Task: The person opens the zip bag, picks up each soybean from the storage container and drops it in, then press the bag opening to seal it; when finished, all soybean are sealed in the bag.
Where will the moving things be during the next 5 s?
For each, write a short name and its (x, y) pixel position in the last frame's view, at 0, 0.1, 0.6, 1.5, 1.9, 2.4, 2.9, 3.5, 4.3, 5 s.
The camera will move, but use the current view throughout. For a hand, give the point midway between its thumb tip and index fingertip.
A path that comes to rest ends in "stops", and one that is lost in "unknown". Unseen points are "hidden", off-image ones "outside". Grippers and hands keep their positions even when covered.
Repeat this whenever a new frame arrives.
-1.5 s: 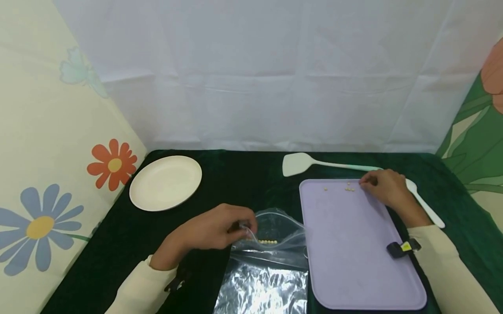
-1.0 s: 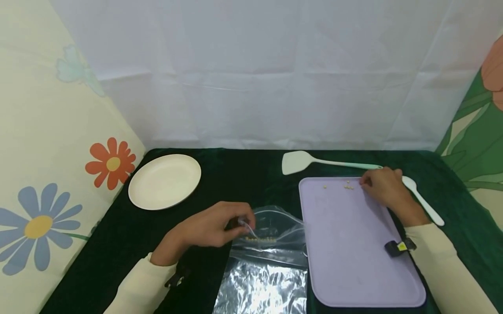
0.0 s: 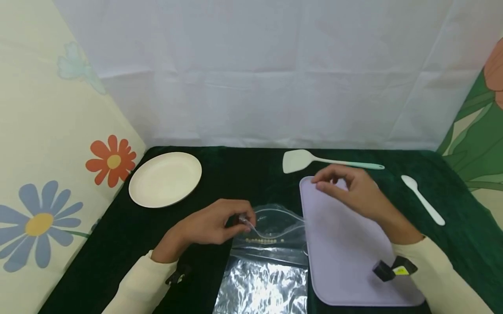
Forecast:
small yellow soybean: hidden hidden (351, 186) (300, 204) (294, 212) hidden hidden hidden hidden hidden
small yellow soybean: (349, 187) (349, 187) (349, 187) (349, 187) (349, 187) (349, 187) (349, 186) (320, 183) hidden hidden
right hand: (300, 185) (314, 177) (335, 184) (287, 201) (280, 208) (329, 177) (332, 184) (305, 183) (291, 193) (329, 183)

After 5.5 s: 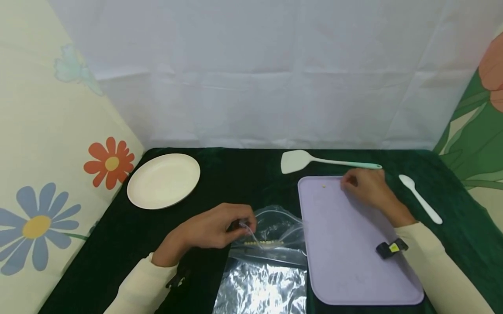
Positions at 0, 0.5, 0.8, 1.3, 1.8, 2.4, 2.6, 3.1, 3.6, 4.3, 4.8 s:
small yellow soybean: (343, 186) (313, 185) (300, 199) hidden hidden hidden hidden hidden hidden hidden hidden
small yellow soybean: (346, 180) (346, 180) (346, 180) (346, 180) (346, 180) (347, 181) (348, 181) (330, 179) (295, 208) hidden hidden
right hand: (324, 182) (299, 185) (286, 200) (291, 194) (330, 173) (330, 180) (332, 181) (314, 180) (280, 205) (306, 183) (309, 184)

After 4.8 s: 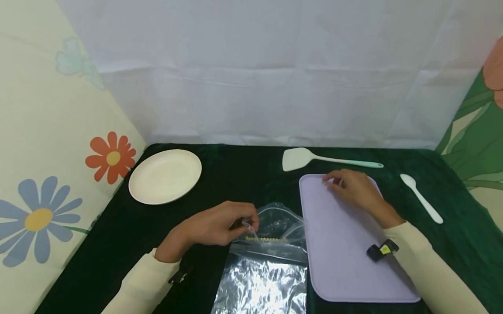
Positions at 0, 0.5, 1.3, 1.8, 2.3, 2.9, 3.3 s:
small yellow soybean: (325, 183) (327, 185) (290, 210) hidden hidden hidden hidden
left hand: (239, 229) (239, 230) (238, 229) (238, 227) (234, 205) (231, 195) (228, 196)
right hand: (310, 182) (310, 184) (274, 208) (283, 222) (287, 209) (287, 204) (288, 204)

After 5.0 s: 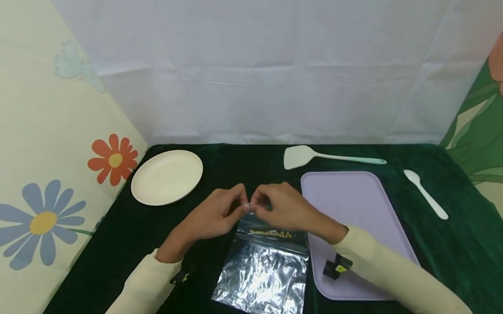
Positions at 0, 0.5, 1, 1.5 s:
right hand: (236, 206) (248, 208) (275, 209) (288, 210)

